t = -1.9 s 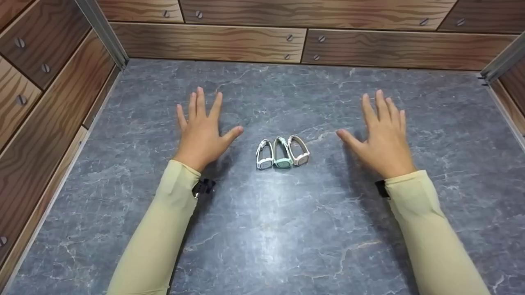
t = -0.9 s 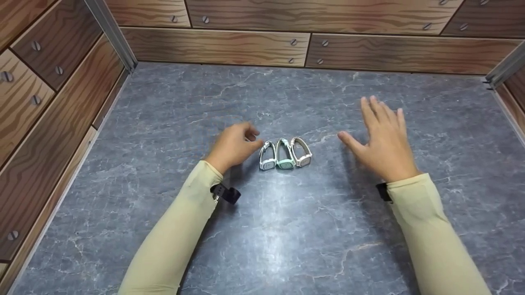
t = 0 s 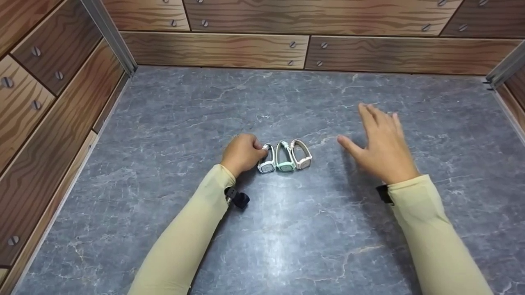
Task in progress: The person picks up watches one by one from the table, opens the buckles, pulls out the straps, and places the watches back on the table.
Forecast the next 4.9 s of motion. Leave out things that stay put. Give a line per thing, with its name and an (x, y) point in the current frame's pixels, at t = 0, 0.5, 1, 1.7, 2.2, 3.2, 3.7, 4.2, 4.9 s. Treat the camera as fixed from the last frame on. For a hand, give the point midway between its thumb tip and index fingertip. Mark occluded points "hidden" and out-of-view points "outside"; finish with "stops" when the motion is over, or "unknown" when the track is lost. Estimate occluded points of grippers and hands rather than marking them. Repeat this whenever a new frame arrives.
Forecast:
white wristwatch: (267, 159) (267, 151) (285, 128) (302, 137) (309, 149) (316, 149) (315, 148) stops
left hand: (272, 157) (273, 146) (290, 124) (308, 140) (322, 151) (319, 157) (318, 155) (317, 154) (320, 144)
right hand: (353, 126) (353, 128) (350, 130) (333, 129) (318, 153) (326, 153) (324, 153) (324, 153) (322, 149)

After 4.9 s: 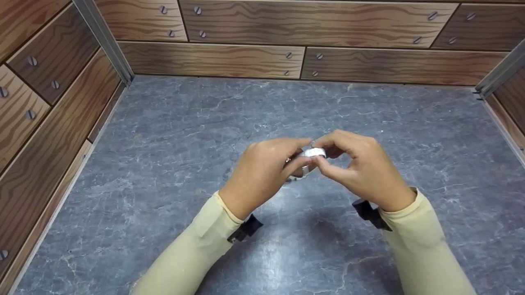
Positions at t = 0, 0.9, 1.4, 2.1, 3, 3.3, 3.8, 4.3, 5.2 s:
left hand: (318, 154) (318, 162) (318, 161) (314, 161) (316, 165) (317, 164) (311, 164) (309, 162) (317, 165)

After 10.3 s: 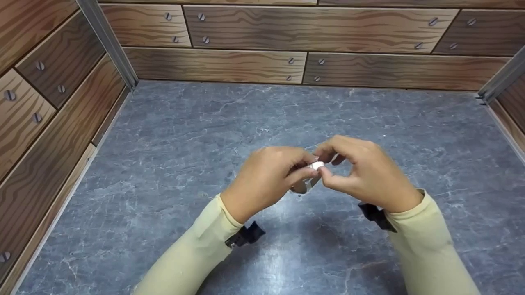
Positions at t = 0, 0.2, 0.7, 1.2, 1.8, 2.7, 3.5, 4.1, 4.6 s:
white wristwatch: (309, 175) (309, 176) (306, 181) (306, 186) (305, 190) (308, 183) (302, 192) (308, 187) (308, 182)
left hand: (323, 174) (322, 175) (320, 175) (322, 181) (321, 183) (322, 174) (321, 185) (324, 179) (325, 174)
right hand: (325, 169) (324, 170) (322, 173) (327, 179) (326, 182) (327, 170) (323, 182) (328, 176) (325, 170)

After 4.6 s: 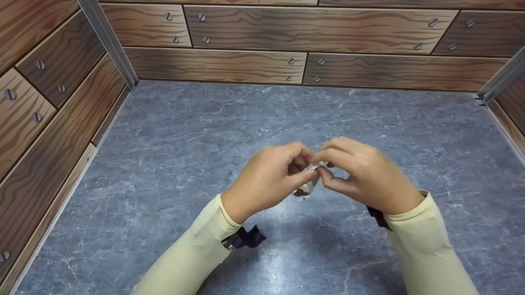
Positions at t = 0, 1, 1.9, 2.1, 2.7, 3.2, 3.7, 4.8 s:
white wristwatch: (308, 182) (305, 192) (306, 181) (306, 184) (305, 189) (306, 192) (308, 184) (308, 173)
left hand: (325, 173) (321, 182) (325, 171) (325, 174) (322, 181) (322, 184) (325, 175) (325, 164)
right hand: (325, 169) (320, 180) (324, 167) (322, 171) (317, 176) (321, 181) (325, 172) (329, 156)

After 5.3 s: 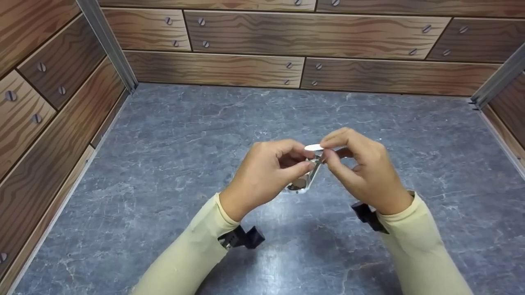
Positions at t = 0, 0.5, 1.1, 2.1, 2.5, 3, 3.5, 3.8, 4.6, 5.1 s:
left hand: (321, 166) (322, 163) (319, 164) (316, 163) (316, 166) (316, 160) (316, 169) (314, 176) (312, 182) (312, 180)
right hand: (330, 155) (324, 162) (320, 165) (319, 159) (318, 161) (316, 161) (317, 164) (311, 168) (313, 177) (317, 175)

